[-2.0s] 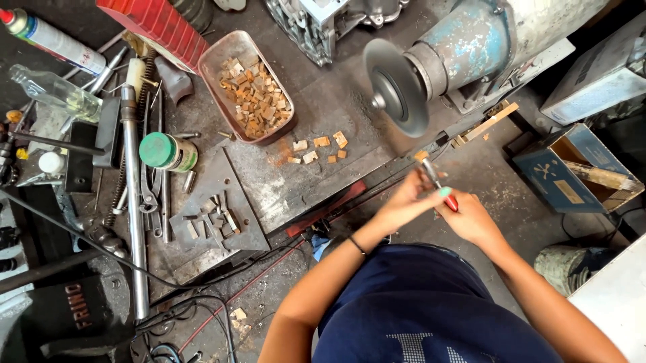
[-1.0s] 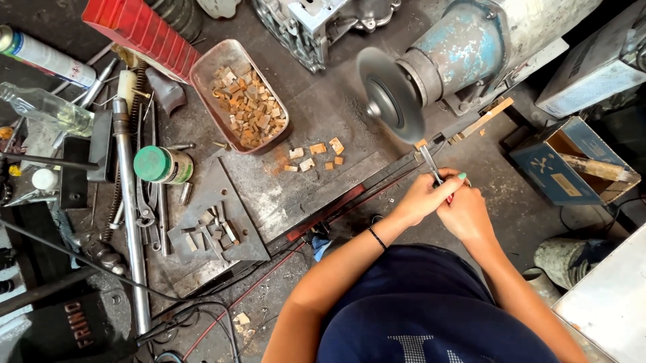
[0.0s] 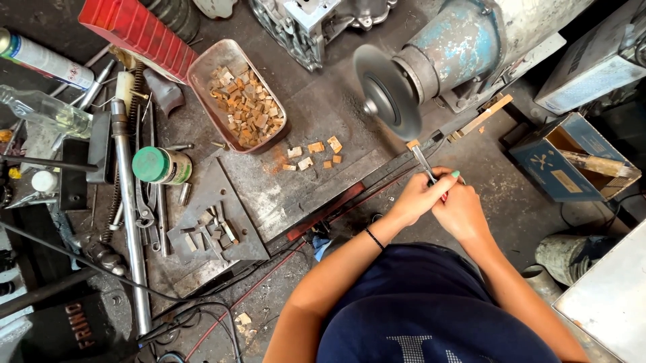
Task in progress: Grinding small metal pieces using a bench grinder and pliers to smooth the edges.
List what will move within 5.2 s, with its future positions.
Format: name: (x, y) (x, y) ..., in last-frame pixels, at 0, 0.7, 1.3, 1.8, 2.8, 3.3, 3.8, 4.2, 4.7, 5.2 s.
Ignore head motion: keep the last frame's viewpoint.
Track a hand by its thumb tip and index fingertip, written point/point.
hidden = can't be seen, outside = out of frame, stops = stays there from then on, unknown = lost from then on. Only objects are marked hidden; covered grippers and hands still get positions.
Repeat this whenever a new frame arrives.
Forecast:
red-handled pliers: (430, 173) (434, 172) (422, 175) (447, 181) (439, 194) (433, 202) (430, 201) (435, 200) (425, 184) (405, 175)
small rusty square metal piece: (413, 144) (422, 139) (403, 148) (408, 179) (384, 174) (404, 180) (401, 182) (410, 181) (425, 148) (421, 138)
left hand: (456, 176)/(459, 176) (460, 178)/(461, 177) (450, 175)/(456, 171) (416, 195)/(414, 170) (395, 182)/(389, 163) (402, 187)/(410, 174) (399, 188)/(411, 178) (409, 193)/(416, 164) (445, 179)/(442, 206) (424, 190)/(428, 194)
right hand: (435, 191)/(437, 198) (435, 193)/(439, 198) (430, 192)/(433, 194) (482, 188)/(475, 168) (443, 206)/(440, 191) (438, 217)/(431, 207) (441, 212)/(434, 205) (435, 216)/(438, 205) (396, 223)/(417, 211) (375, 197)/(401, 197)

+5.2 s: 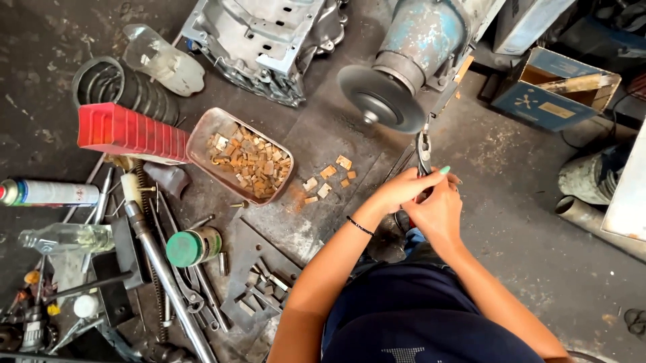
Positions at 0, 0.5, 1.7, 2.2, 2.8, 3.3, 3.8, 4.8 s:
red-handled pliers: (425, 166) (422, 167) (419, 166) (418, 167) (422, 171) (451, 220) (443, 240) (453, 223)
small rusty square metal piece: (425, 128) (423, 129) (424, 130) (420, 131) (420, 136) (422, 188) (408, 210) (430, 191)
left hand: (450, 173)/(453, 175) (447, 174)/(451, 174) (436, 177)/(429, 193) (439, 177)/(433, 191) (439, 180)/(436, 194) (411, 203)/(427, 167) (405, 218)/(419, 208) (431, 205)/(429, 190)
right hand: (405, 198)/(428, 188) (396, 194)/(424, 184) (399, 192)/(413, 190) (394, 194)/(412, 189) (401, 203)/(416, 194) (464, 259)/(464, 246) (460, 273)/(454, 268) (451, 240)/(446, 251)

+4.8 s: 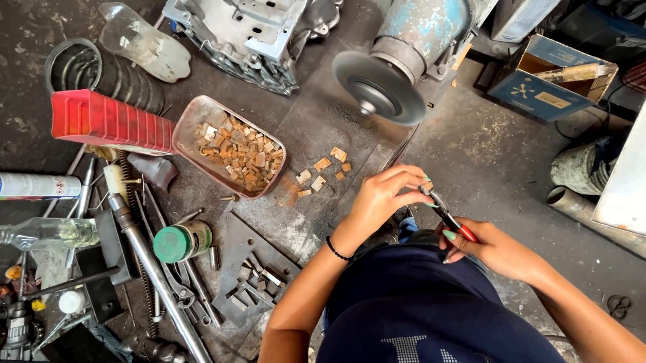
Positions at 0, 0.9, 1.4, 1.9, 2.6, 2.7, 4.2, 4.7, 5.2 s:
red-handled pliers: (450, 219) (454, 218) (455, 195) (442, 176) (426, 157) (423, 159) (420, 162) (439, 188) (489, 183)
small rusty square metal piece: (427, 187) (426, 190) (433, 165) (433, 131) (427, 109) (423, 113) (420, 118) hidden hidden
left hand: (429, 202)/(427, 186) (425, 196)/(431, 178) (456, 205)/(462, 196) (452, 168)/(465, 173) (447, 171)/(451, 167) (446, 172)/(450, 167) (442, 174)/(445, 170) (416, 193)/(410, 188) (339, 190)/(350, 190)
right hand: (448, 236)/(442, 247) (455, 232)/(452, 242) (454, 212)/(460, 204) (427, 223)/(441, 202) (399, 191)/(432, 177) (397, 192)/(432, 177) (396, 196)/(425, 179) (431, 207)/(436, 197) (474, 189)/(482, 199)

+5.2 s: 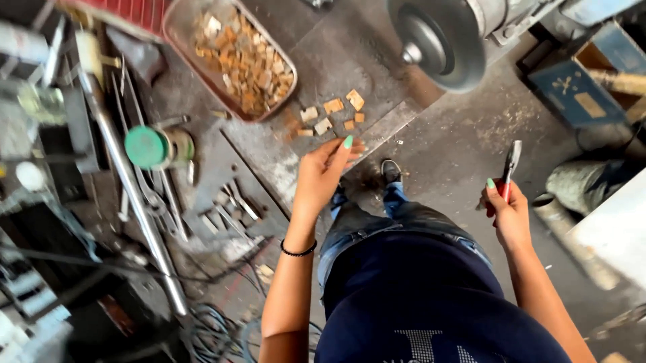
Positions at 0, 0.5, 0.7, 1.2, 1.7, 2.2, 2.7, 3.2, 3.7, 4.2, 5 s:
red-handled pliers: (506, 179) (522, 176) (518, 220) (578, 323) (539, 278) (435, 223) (399, 209) (417, 217) (527, 306) outside (448, 276)
small rusty square metal piece: hidden hidden hidden hidden (391, 239) (391, 239) (385, 225) (389, 230) outside outside outside
left hand: (349, 144)/(360, 146) (339, 242)/(343, 234) (361, 281)/(364, 269) outside (424, 299)/(418, 294) (393, 229)/(391, 226) (386, 215)/(377, 211) (390, 213)/(380, 209) (496, 341)/(483, 325) outside (375, 284)/(360, 257)
right hand: (487, 182)/(491, 193) (508, 183)/(506, 198) (506, 226)/(508, 243) (567, 329)/(595, 361) (535, 288)/(534, 292) (437, 231)/(435, 231) (400, 214)/(398, 214) (417, 224)/(413, 222) (536, 325)/(510, 304) outside (444, 298)/(421, 269)

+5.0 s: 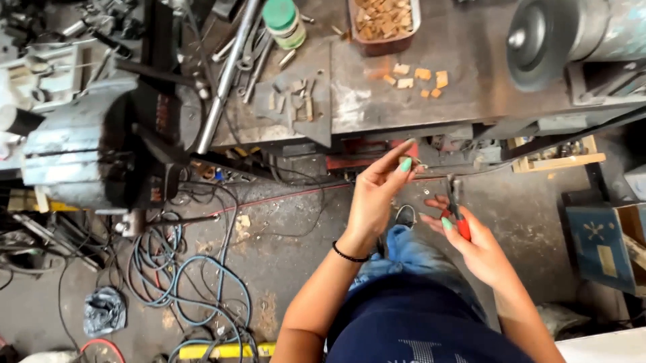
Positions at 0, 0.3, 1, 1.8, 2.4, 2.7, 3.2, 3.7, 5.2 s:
red-handled pliers: (455, 210) (486, 171) (521, 147) (515, 165) (520, 150) (512, 127) (511, 122) (512, 121) (388, 132)
small rusty square metal piece: (415, 163) (510, 68) outside (604, 40) (619, 42) (609, 18) (602, 11) (602, 9) (337, 74)
left hand: (408, 163)/(408, 143) (458, 139)/(461, 121) (521, 107)/(528, 88) (535, 141)/(544, 132) (540, 140)/(544, 141) (518, 141)/(513, 139) (517, 132)/(516, 135) (518, 135)/(522, 139) (320, 149)/(320, 140)
right hand: (443, 223)/(435, 200) (480, 185)/(475, 164) (509, 157)/(497, 144) (503, 173)/(501, 175) (483, 171)/(488, 171) (484, 137)/(496, 144) (493, 126)/(496, 139) (494, 127)/(497, 140) (397, 159)/(392, 146)

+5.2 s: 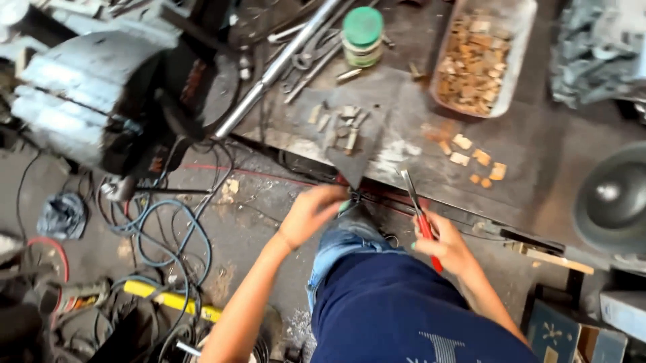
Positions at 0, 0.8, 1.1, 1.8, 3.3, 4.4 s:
red-handled pliers: (419, 212) (326, 159) (331, 153) (362, 163) (491, 265) (513, 266)
small rusty square metal piece: (405, 172) (318, 121) (312, 99) (315, 111) hidden hidden
rusty rectangular metal piece: (498, 171) (498, 171) (498, 171) (498, 171) (490, 174) (512, 219)
left hand: (344, 206)/(348, 194) (313, 123)/(321, 112) (305, 106)/(310, 92) (323, 128)/(315, 102) (484, 170)/(494, 164) (516, 219)/(519, 200)
right hand: (417, 246)/(416, 228) (305, 177)/(314, 167) (328, 173)/(320, 159) (356, 176)/(349, 159) (472, 274)/(484, 253) (492, 281)/(506, 252)

